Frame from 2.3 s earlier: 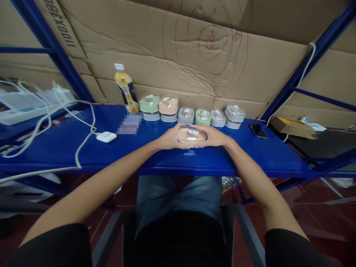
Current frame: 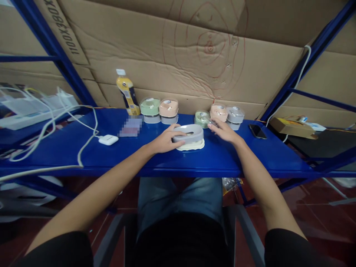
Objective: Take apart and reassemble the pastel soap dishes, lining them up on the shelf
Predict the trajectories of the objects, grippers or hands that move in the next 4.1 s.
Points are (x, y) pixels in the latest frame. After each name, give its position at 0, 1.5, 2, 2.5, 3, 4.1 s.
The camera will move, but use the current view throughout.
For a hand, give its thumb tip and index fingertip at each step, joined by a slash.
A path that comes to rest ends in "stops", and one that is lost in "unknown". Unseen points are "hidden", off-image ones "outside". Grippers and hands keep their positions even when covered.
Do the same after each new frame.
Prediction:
pink soap dish: (169, 108) (169, 108) (169, 108) (169, 108) (173, 107) (192, 139)
grey soap dish: (189, 133) (189, 139) (183, 132) (188, 117) stops
clear soap dish lid: (213, 125) (190, 136) (183, 129) (187, 114) stops
clear soap dish lid: (169, 104) (169, 104) (169, 104) (169, 104) hidden (193, 134)
left hand: (185, 143)/(188, 138) (189, 150)/(187, 126) (187, 142)/(176, 127) (182, 121)/(184, 113) (177, 114)/(172, 104) (186, 149)/(195, 135)
right hand: (206, 125)/(206, 120) (186, 149)/(182, 130) (192, 135)/(193, 124) (201, 129)/(202, 126) (200, 130)/(202, 127) (189, 148)/(187, 126)

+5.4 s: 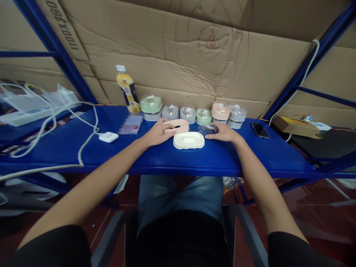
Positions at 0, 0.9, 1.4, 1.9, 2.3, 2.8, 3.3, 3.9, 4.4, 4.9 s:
pink soap dish: (177, 126) (191, 136) (191, 138) (193, 115) (204, 107) stops
grey soap dish: (170, 113) (170, 113) (170, 113) (170, 113) (170, 113) (169, 112) (174, 122) (191, 136) (192, 134) (174, 124)
clear soap dish lid: (207, 131) (192, 131) (192, 134) (192, 111) (198, 108) (204, 105) stops
clear soap dish lid: (170, 109) (170, 109) (170, 109) (170, 109) (170, 109) (172, 114) (173, 119) (192, 134) (215, 120) (210, 130)
cream soap dish tray: (189, 140) (189, 140) (196, 147) hidden hidden hidden hidden hidden hidden hidden
left hand: (175, 132)/(175, 130) (190, 148)/(185, 119) (190, 150)/(187, 122) (193, 126)/(185, 108) (208, 111)/(199, 100) (188, 107)/(185, 102) (183, 133)/(178, 123) (191, 148)/(190, 122) (188, 141)/(191, 137) (176, 129)/(173, 126)
right hand: (205, 137)/(208, 127) (190, 145)/(187, 125) (189, 147)/(186, 128) unknown

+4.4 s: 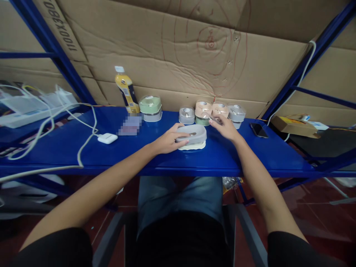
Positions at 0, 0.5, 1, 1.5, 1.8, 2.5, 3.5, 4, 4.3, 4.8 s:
grey soap dish: (192, 134) (174, 125) (191, 137) (191, 138) (189, 137) (172, 115) stops
green soap dish: (150, 105) (150, 105) (150, 105) (150, 105) (150, 105) (150, 105) (189, 128) (191, 139) (193, 137) (176, 127)
clear soap dish lid: (215, 120) (209, 130) (206, 124) (192, 135) (191, 134) (172, 111) stops
clear soap dish lid: (150, 100) (150, 100) (150, 100) (150, 100) (150, 100) (150, 100) (189, 123) (197, 126) (213, 119) (210, 131)
left hand: (188, 142)/(191, 137) (176, 130)/(173, 126) (191, 146)/(188, 124) (193, 150)/(189, 124) (189, 149)/(189, 129) (173, 120)/(168, 115) (186, 137)/(182, 113) (188, 149)/(190, 126) (189, 146)/(193, 140) (174, 133)/(174, 128)
right hand: (208, 122)/(211, 120) (206, 136)/(209, 127) (201, 133)/(202, 119) (190, 148)/(187, 129) (189, 147)/(186, 128) (192, 135)/(194, 128) (189, 136)/(194, 114) (194, 135)/(196, 122) (205, 122)/(209, 116) (206, 138)/(208, 126)

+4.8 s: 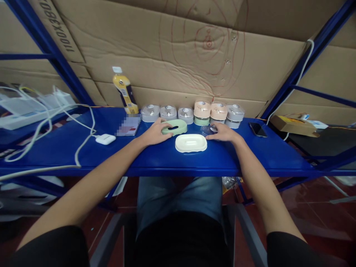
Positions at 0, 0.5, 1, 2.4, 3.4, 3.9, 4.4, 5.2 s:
green soap dish: (175, 127) (191, 137) (191, 137) (191, 136) (188, 107) stops
grey soap dish: (150, 113) (150, 113) (150, 113) (150, 113) (150, 113) (154, 112) (148, 98) (189, 139)
clear soap dish lid: (209, 131) (206, 124) (192, 133) (192, 133) (188, 103) stops
clear soap dish lid: (150, 109) (150, 109) (150, 109) (150, 109) (150, 109) (149, 102) (147, 95) (195, 128)
left hand: (173, 134)/(173, 129) (186, 146)/(188, 126) (190, 149)/(188, 122) (190, 150)/(190, 125) (188, 106)/(179, 100) (160, 111)/(148, 106) (160, 103)/(141, 95) (186, 149)/(188, 123)
right hand: (205, 138)/(207, 126) (200, 135)/(198, 118) (190, 149)/(185, 127) (190, 147)/(186, 126) (214, 110)/(207, 114) (213, 111)/(206, 115) (210, 112)/(206, 115) (192, 136)/(194, 122)

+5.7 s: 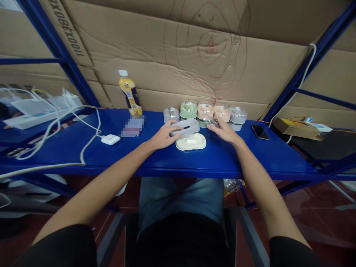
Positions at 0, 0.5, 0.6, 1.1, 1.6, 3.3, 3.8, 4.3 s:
pink soap dish: (222, 113) (222, 113) (222, 113) (222, 113) (222, 113) (215, 113) (206, 111) (206, 112)
pink soap dish: (205, 112) (205, 112) (205, 112) (205, 112) (205, 112) (198, 111) (189, 109) (189, 110)
grey soap dish: (188, 121) (188, 121) (188, 121) (188, 121) (188, 121) (181, 122) (172, 121) (172, 121)
grey soap dish: (171, 115) (171, 115) (171, 115) (171, 115) (171, 115) (168, 120) (157, 119) (154, 119)
green soap dish: (189, 111) (189, 111) (189, 111) (189, 111) (189, 111) (181, 109) (172, 108) (172, 109)
grey soap dish: (185, 128) (175, 128) (175, 128) (189, 135) (192, 138) (166, 108) (154, 107) (154, 107)
green soap dish: (203, 123) (203, 123) (203, 123) (203, 123) (203, 123) (197, 123) (188, 122) (188, 122)
grey soap dish: (219, 124) (219, 124) (219, 124) (219, 124) (219, 124) (213, 124) (204, 123) (204, 123)
grey soap dish: (238, 115) (238, 115) (238, 115) (238, 115) (238, 115) (230, 114) (222, 112) hidden
grey soap dish: (236, 127) (236, 127) (236, 127) (236, 127) (236, 127) (228, 125) (217, 124) (219, 120)
clear soap dish lid: (205, 108) (205, 108) (205, 108) (205, 108) (205, 108) (198, 107) (189, 106) (189, 106)
clear soap dish lid: (189, 106) (189, 106) (189, 106) (189, 106) (189, 106) (181, 105) (171, 104) (171, 104)
clear soap dish lid: (211, 123) (210, 133) (210, 133) (217, 123) (193, 134) (165, 103) (154, 102) (154, 102)
clear soap dish lid: (239, 111) (239, 111) (239, 111) (239, 111) (239, 111) (231, 111) (222, 108) hidden
left hand: (181, 135)/(184, 131) (175, 137)/(174, 130) (175, 138)/(174, 130) (186, 143)/(188, 134) (191, 150)/(188, 123) (162, 105)/(157, 103) (152, 105)/(147, 102) (153, 104)/(145, 101)
right hand: (206, 127)/(209, 121) (208, 141)/(208, 129) (208, 141)/(208, 128) (208, 131)/(211, 120) (192, 148)/(185, 129) unknown

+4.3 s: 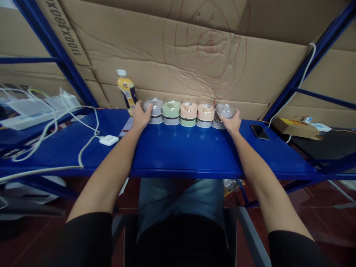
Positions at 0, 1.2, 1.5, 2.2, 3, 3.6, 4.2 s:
grey soap dish: hidden (190, 138) (188, 138) (177, 125) (188, 137) (193, 138) (194, 138)
clear soap dish lid: hidden (190, 135) (210, 129) (212, 135) (210, 124) (193, 134) (195, 135)
cream soap dish tray: hidden hidden hidden (189, 143) (189, 143) (189, 143) (199, 150)
left hand: (152, 104)/(145, 101) (188, 150)/(188, 128) (187, 147)/(189, 136) (176, 132)/(176, 129) (186, 143)/(186, 127) (191, 151)/(187, 125) (193, 152)/(189, 123)

